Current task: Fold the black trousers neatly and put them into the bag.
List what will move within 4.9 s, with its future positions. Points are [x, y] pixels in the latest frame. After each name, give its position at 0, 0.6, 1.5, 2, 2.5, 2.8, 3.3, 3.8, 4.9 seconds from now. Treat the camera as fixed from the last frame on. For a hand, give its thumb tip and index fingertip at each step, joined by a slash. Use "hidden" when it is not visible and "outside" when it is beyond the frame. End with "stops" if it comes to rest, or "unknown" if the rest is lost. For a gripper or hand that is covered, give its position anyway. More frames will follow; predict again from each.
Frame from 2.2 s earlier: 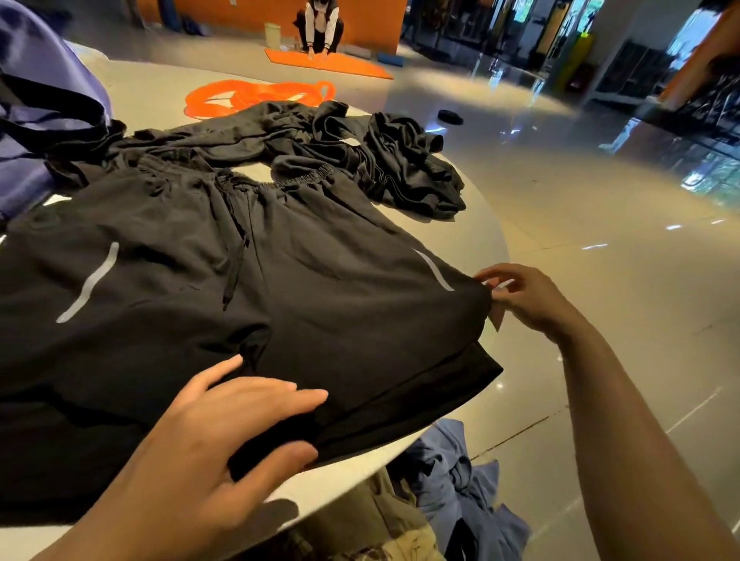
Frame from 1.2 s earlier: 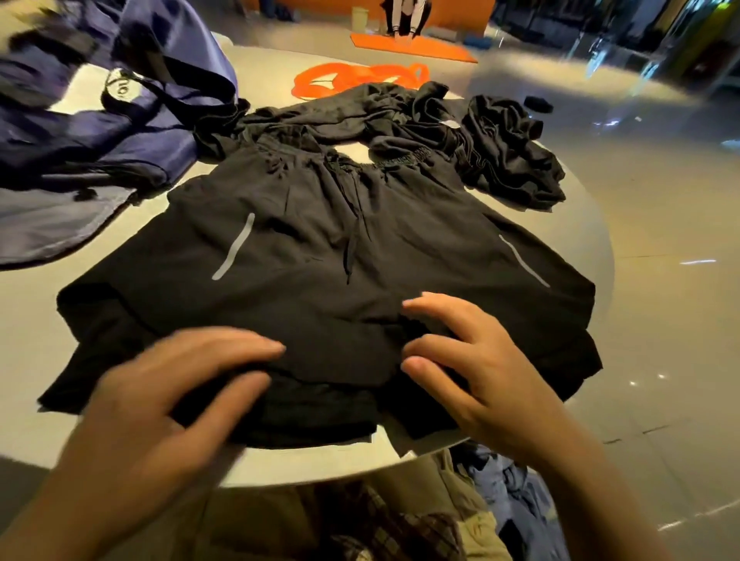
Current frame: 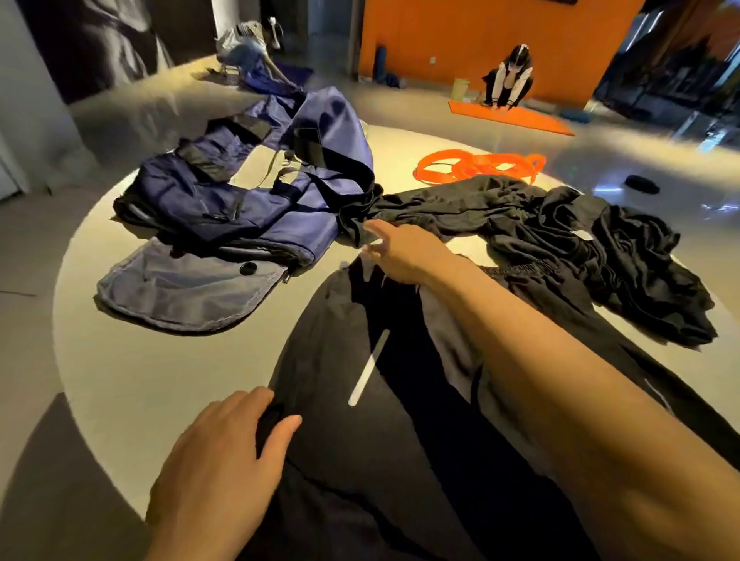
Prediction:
black shorts: [462, 405] [402, 385] [475, 391] [432, 387] [422, 391] [412, 374] [425, 380] [405, 387] [417, 399]
left hand: [297, 403]/[280, 402] [352, 309]/[344, 300] [492, 405]/[497, 405] [497, 366]/[498, 356] [500, 491]/[502, 464] [461, 458]/[456, 445] [520, 461]/[496, 448] [288, 327]/[286, 325] [436, 428]/[428, 361]
right hand: [365, 249]/[365, 230] [404, 150]/[392, 187] [529, 314]/[531, 279] [548, 409]/[533, 371] [528, 388]/[536, 349] [530, 370]/[544, 341] [541, 425]/[523, 400] [509, 479]/[514, 427] [485, 328]/[480, 286]

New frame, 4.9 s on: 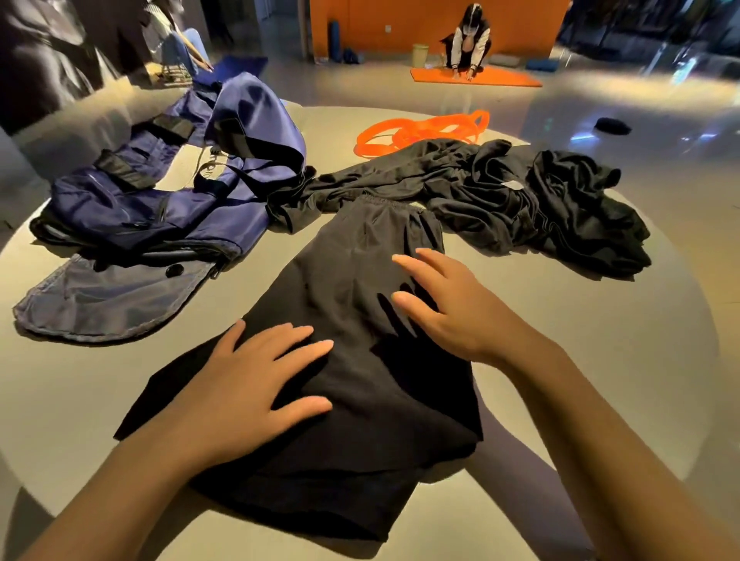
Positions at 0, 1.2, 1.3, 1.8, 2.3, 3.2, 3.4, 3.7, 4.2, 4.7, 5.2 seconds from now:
black shorts: [341, 370] [342, 354] [334, 359] [360, 373] [403, 398] [414, 507] [450, 454] [415, 366] [406, 366] [407, 351] [409, 350]
left hand: [332, 393]/[344, 332] [391, 423]/[391, 354] [391, 418]/[388, 339] [273, 459]/[300, 414] outside/[332, 473] outside [316, 416]/[341, 361] [320, 236]/[324, 227] [394, 316]/[405, 280] [331, 374]/[348, 315] [327, 409]/[363, 364]
right hand: [396, 291]/[394, 251] [368, 255]/[372, 232] [365, 306]/[360, 272] [454, 437]/[434, 396] [439, 552]/[412, 474] outside [520, 412]/[472, 372] [451, 265]/[445, 254] [425, 311]/[416, 281] [464, 355]/[441, 309] [476, 460]/[449, 391]

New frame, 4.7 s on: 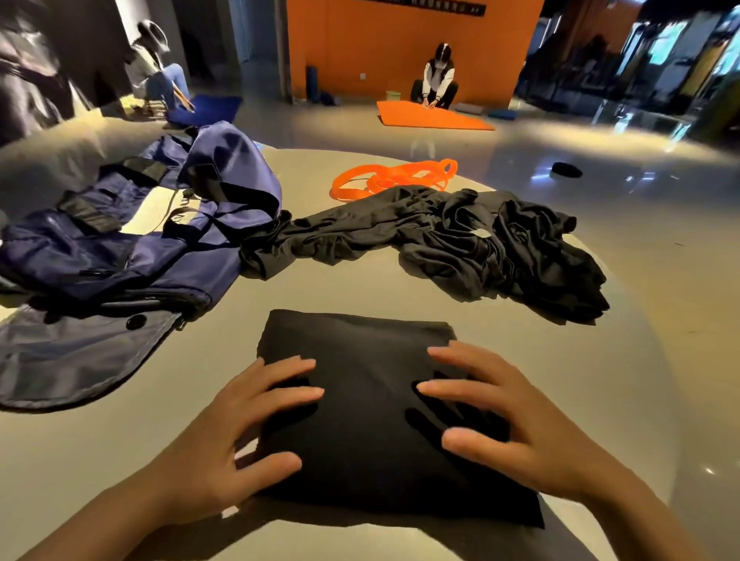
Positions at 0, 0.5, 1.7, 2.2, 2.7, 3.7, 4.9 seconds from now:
black shorts: [382, 416] [384, 409] [371, 480] [329, 382] [370, 406] [403, 476] [554, 383]
left hand: [301, 446]/[321, 376] [298, 481]/[337, 428] [283, 437]/[281, 384] [265, 292]/[276, 269] [336, 375]/[342, 363] [405, 476]/[394, 414] [427, 369]/[427, 317]
right hand: [439, 422]/[416, 370] [455, 539]/[426, 456] [411, 452]/[410, 386] [323, 412]/[341, 346] [407, 417]/[395, 406] [420, 407]/[408, 369] [499, 298]/[496, 270]

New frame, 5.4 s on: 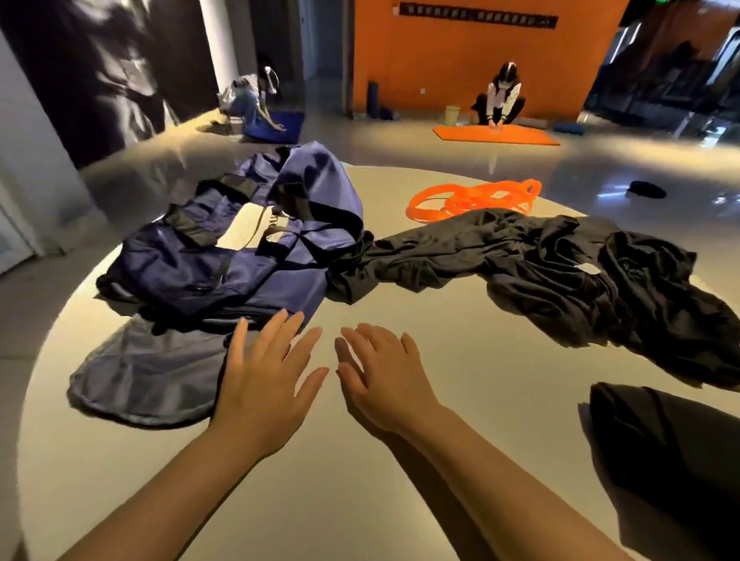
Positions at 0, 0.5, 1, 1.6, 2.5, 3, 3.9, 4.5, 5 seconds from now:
navy blue duffel bag: [243, 249] [243, 249] [243, 249] [267, 326] [300, 405] [307, 423] [336, 416] [342, 444] [336, 506]
left hand: [322, 358]/[309, 339] [289, 338]/[273, 332] [287, 349]/[272, 339] [413, 520]/[373, 471] [294, 448]/[284, 442] [274, 468]/[287, 398] [305, 376]/[274, 319] [245, 411]/[245, 326] [197, 417]/[233, 332]
right hand: [338, 359]/[337, 334] [358, 285]/[369, 274] [383, 286]/[390, 290] [394, 348]/[388, 334] [367, 403]/[375, 350] [411, 411]/[408, 374] [413, 342]/[421, 265] [478, 377]/[443, 276] [529, 462]/[456, 371]

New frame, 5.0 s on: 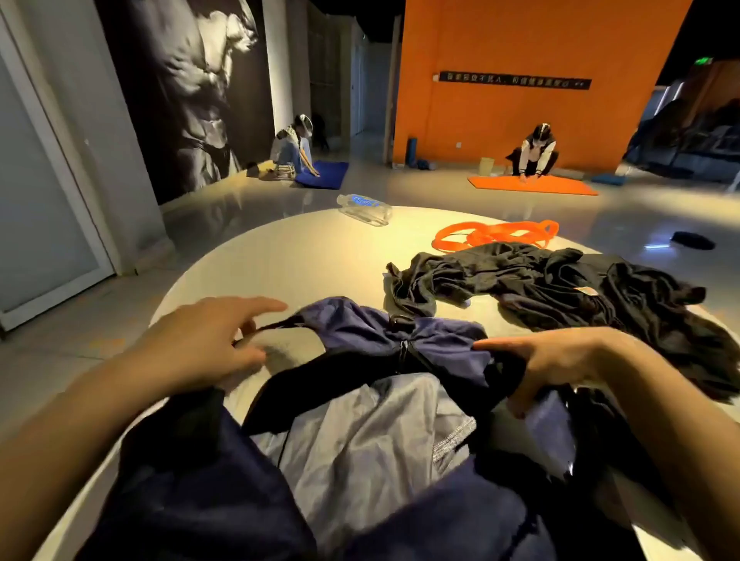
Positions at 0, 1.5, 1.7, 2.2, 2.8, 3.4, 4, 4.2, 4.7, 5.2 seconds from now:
black shorts: [624, 440] [624, 440] [624, 440] [624, 440] outside outside outside outside [437, 417] [477, 388]
navy blue duffel bag: [358, 451] [374, 425] [378, 425] [403, 418] [454, 403] [454, 403] [454, 403] [454, 403] [363, 428] [401, 413]
left hand: [273, 349]/[300, 298] [364, 314]/[383, 304] [361, 317]/[378, 302] [429, 317]/[449, 290] outside outside outside [567, 348]/[568, 299] [366, 368]/[368, 315] [380, 303]/[399, 256]
right hand: [509, 415]/[459, 351] [460, 331]/[462, 332] [460, 341]/[468, 350] [501, 331]/[498, 303] outside/[731, 456] outside outside outside [414, 396]/[425, 334] [456, 353]/[457, 317]

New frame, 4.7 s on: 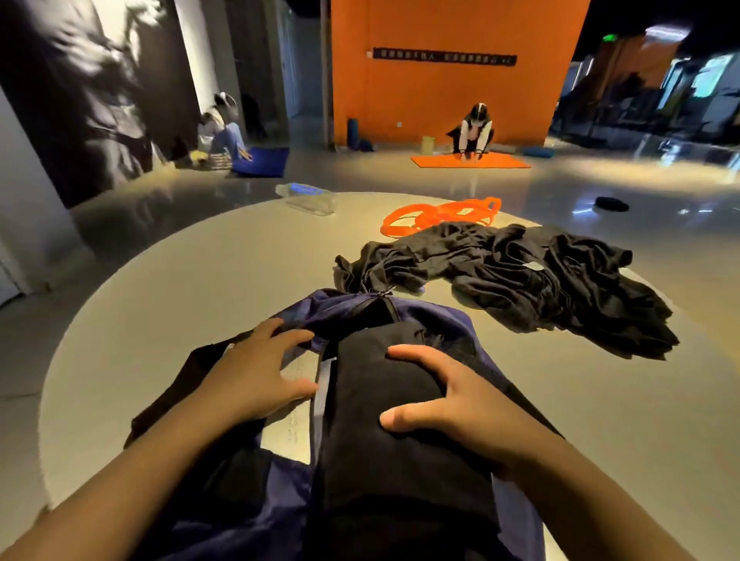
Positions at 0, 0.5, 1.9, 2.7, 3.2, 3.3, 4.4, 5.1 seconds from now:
black shorts: [399, 440] [436, 395] [334, 385] [346, 400] [415, 404] [414, 401] [401, 391] [425, 380]
navy blue duffel bag: [324, 445] [361, 431] [331, 437] [363, 422] [347, 411] [367, 411] [390, 417] [431, 408]
left hand: [319, 380]/[316, 320] [324, 311]/[342, 254] [256, 356]/[261, 277] [325, 366]/[335, 352] [445, 337]/[434, 312] [433, 356]/[431, 325] [447, 458]/[444, 383] [418, 425]/[454, 388]
right hand: [373, 414]/[379, 338] [414, 354]/[411, 313] [383, 373]/[369, 313] [413, 366]/[417, 320] [450, 361]/[437, 304] [482, 353]/[460, 294] [518, 360]/[481, 313] [567, 340]/[539, 281]

